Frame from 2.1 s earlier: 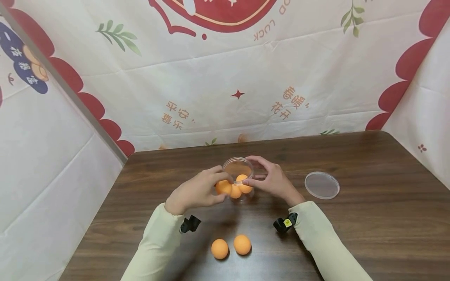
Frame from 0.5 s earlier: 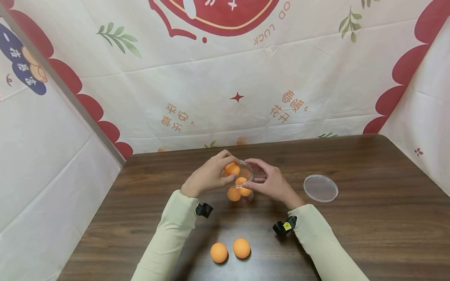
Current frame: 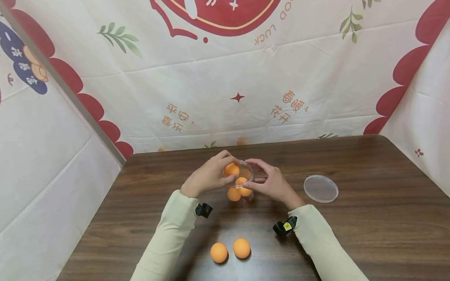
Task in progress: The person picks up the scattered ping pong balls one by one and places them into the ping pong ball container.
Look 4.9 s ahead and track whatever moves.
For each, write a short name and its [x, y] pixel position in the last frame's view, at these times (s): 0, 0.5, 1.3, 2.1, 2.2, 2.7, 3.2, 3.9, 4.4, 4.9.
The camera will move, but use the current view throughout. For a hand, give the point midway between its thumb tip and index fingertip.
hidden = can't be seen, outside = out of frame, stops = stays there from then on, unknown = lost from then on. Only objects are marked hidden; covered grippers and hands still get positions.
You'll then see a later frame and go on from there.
orange ping pong ball: [219, 253] [219, 253] [219, 253] [219, 253] [219, 253] [219, 251] [219, 252] [219, 244] [218, 229] [214, 206]
left hand: [244, 171] [243, 173] [243, 199] [239, 228] [238, 232] [237, 246] [237, 253] [232, 248] [231, 232] [228, 209]

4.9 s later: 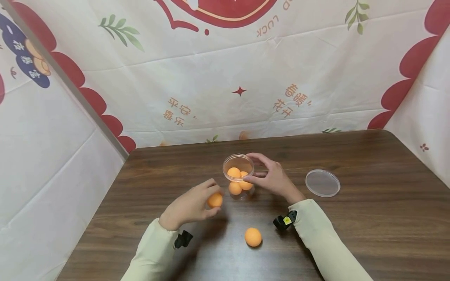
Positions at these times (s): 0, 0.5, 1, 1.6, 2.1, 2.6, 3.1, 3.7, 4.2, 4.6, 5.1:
orange ping pong ball: [215, 200] [219, 183] [227, 165] [235, 163] [235, 164] [235, 165] [242, 169] stops
left hand: [229, 204] [233, 184] [240, 168] [248, 165] [248, 166] [248, 167] [249, 167] [247, 167] [240, 174] [238, 180] [242, 199]

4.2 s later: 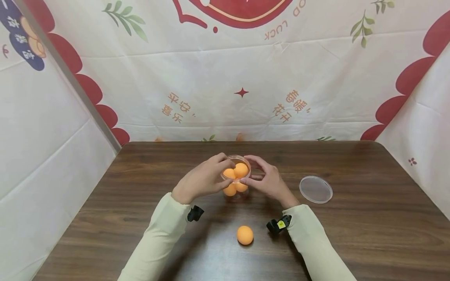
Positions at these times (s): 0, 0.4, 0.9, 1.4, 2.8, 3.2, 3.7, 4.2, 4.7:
orange ping pong ball: [245, 235] [245, 235] [245, 235] [245, 235] [241, 235] [233, 223] [224, 210] [219, 197] [219, 186]
left hand: [240, 175] [238, 182] [240, 201] [256, 234] [252, 239] [245, 225] [235, 212] [230, 200] [230, 187]

